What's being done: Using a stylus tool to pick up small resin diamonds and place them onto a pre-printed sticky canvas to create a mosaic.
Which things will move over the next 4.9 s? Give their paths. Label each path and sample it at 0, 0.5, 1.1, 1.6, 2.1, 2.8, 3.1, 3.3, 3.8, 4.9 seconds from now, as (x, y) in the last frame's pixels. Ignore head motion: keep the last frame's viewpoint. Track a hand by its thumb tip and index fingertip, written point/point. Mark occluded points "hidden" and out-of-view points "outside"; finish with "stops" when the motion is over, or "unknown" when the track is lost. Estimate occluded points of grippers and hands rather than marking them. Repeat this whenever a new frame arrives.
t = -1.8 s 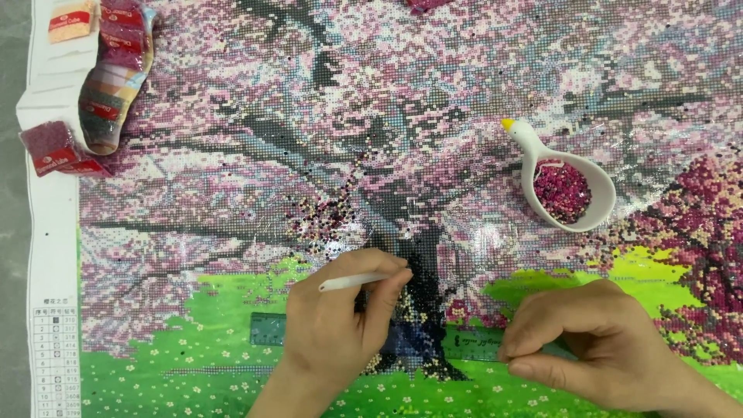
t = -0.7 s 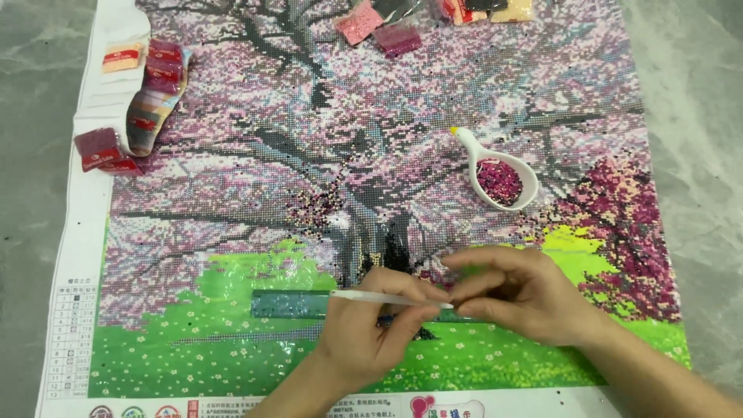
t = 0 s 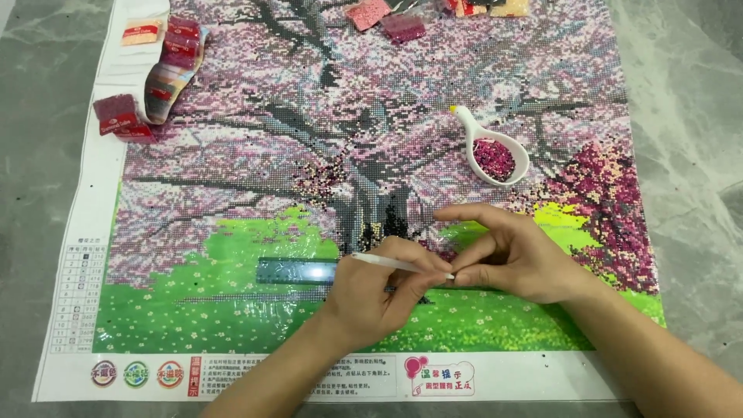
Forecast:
white stylus pen: (402, 266) (404, 272) (406, 274) (392, 267) (328, 338) (545, 366) (549, 364) (548, 362) (550, 362) (555, 367)
left hand: (435, 276)/(439, 266) (436, 282)/(443, 275) (438, 284)/(442, 279) (427, 283)/(432, 277) (364, 342)/(361, 327) (545, 373)/(563, 361) (561, 365)/(564, 355) (564, 365)/(561, 356) (546, 366)/(557, 359) (548, 367)/(562, 362)
right hand: (457, 282)/(436, 217) (461, 284)/(435, 220) (463, 283)/(436, 221) (461, 275)/(438, 218) (459, 277)/(436, 222) (468, 275)/(443, 230) stops

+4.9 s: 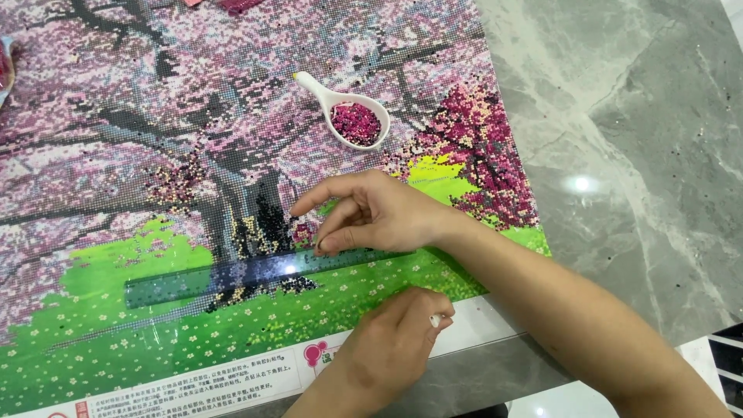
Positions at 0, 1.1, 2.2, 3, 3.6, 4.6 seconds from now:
white stylus pen: (439, 320) (418, 313) (455, 321) (475, 296) (453, 304) (358, 329)
left hand: (433, 322)/(443, 314) (433, 316)/(431, 312) (441, 333)/(461, 318) (478, 305)/(480, 294) (456, 314)/(462, 304) (382, 354)/(385, 343)
right hand: (324, 250)/(292, 213) (324, 251)/(292, 214) (326, 252)/(294, 217) (330, 250)/(299, 217) (330, 252)/(300, 217) (320, 267)/(293, 268)

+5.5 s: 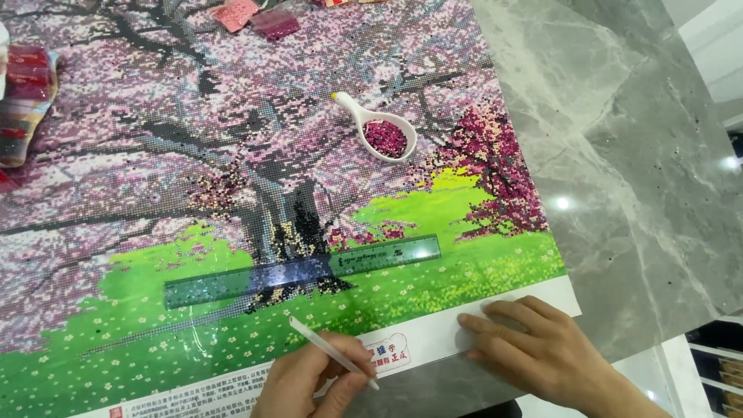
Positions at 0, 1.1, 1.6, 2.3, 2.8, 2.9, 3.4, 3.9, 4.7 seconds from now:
white stylus pen: (333, 353) (288, 388) (307, 362) (314, 301) (324, 301) (318, 300) (206, 194) (230, 211) (275, 225)
left hand: (364, 367)/(371, 363) (349, 357)/(349, 354) (352, 346)/(352, 339) (359, 315)/(355, 307) (359, 318)/(358, 306) (350, 317)/(348, 305) (250, 209)/(249, 202) (265, 218)/(266, 216) (297, 225)/(292, 218)
right hand: (466, 352)/(474, 341) (471, 309)/(452, 330) (468, 312)/(448, 332) (455, 301)/(438, 320) (459, 302)/(432, 316) (459, 300)/(435, 314) (335, 291)/(343, 283) (328, 259)/(334, 242) (319, 266)/(316, 248)

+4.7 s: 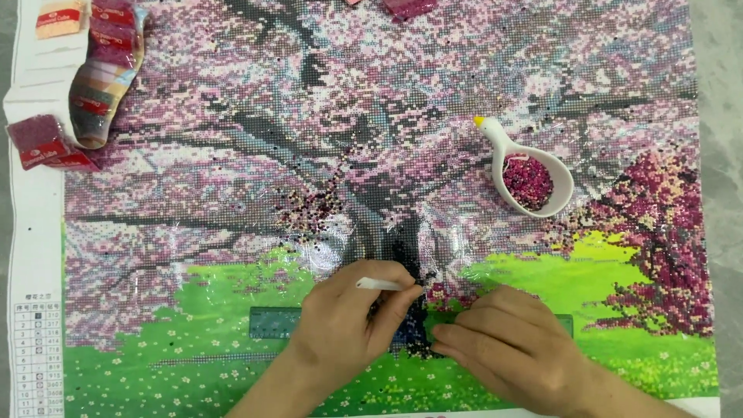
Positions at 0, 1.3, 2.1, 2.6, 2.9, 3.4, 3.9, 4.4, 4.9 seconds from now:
white stylus pen: (387, 284) (386, 282) (381, 285) (383, 288) (367, 282) (382, 288) (385, 287) (384, 287) (378, 280)
right hand: (434, 349)/(437, 331) (438, 334)/(436, 320) (440, 333)/(437, 318) (439, 332)/(437, 316) (439, 332)/(436, 316) (440, 331)/(437, 315) (437, 330)/(437, 315) (439, 330)/(436, 316) (448, 317)/(434, 298)

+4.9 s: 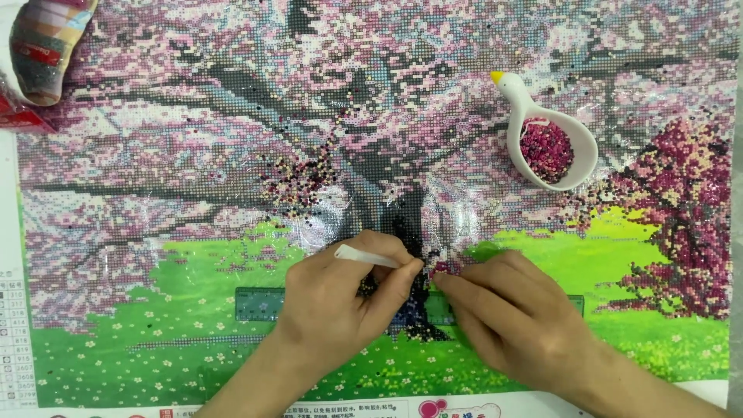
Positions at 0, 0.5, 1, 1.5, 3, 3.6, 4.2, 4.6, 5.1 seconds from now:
white stylus pen: (377, 259) (379, 258) (375, 255) (376, 254) (342, 319) (361, 340) (360, 334) (328, 394) (321, 393)
left hand: (409, 264)/(405, 261) (412, 265)/(407, 262) (408, 265)/(405, 261) (409, 264)/(404, 263) (413, 331)/(401, 311) (426, 360)/(420, 347) (424, 357)/(420, 343) (395, 401)/(395, 393) (363, 394)/(362, 390)
right hand: (453, 300)/(439, 279) (453, 294)/(430, 270) (454, 294)/(429, 271) (454, 294)/(426, 271) (466, 333)/(474, 299) (463, 355)/(476, 303) (463, 351)/(475, 298) (459, 389)/(446, 370) (409, 410)/(388, 387)

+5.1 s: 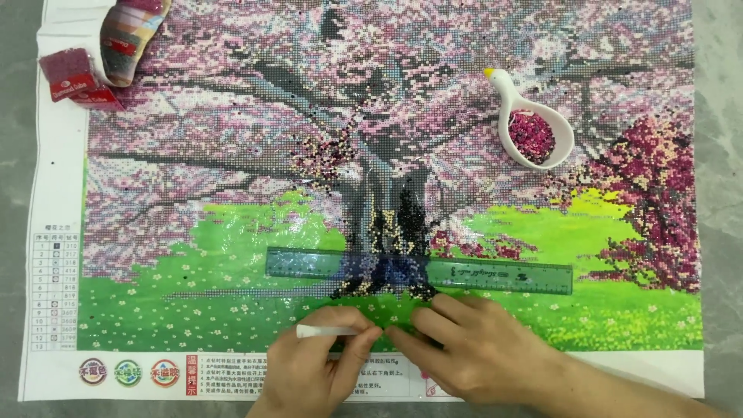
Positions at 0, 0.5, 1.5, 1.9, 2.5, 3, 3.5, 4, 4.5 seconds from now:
white stylus pen: (334, 331) (342, 333) (339, 326) (333, 325) (341, 325) (317, 303) (370, 199) (371, 208) (385, 217)
left hand: (371, 332)/(369, 332) (376, 331)/(373, 330) (375, 331)/(367, 327) (372, 332)/(368, 327) (377, 330)/(368, 328) (361, 317)/(356, 318) (419, 211)/(410, 213) (407, 215)/(399, 218) (416, 223)/(409, 219)
right hand: (410, 348)/(392, 330) (410, 346)/(400, 333) (420, 366)/(441, 348) (423, 368)/(452, 350) (420, 355)/(431, 344) (421, 359)/(428, 345) (434, 350)/(426, 340) (424, 318)/(446, 313) (421, 318)/(443, 309)

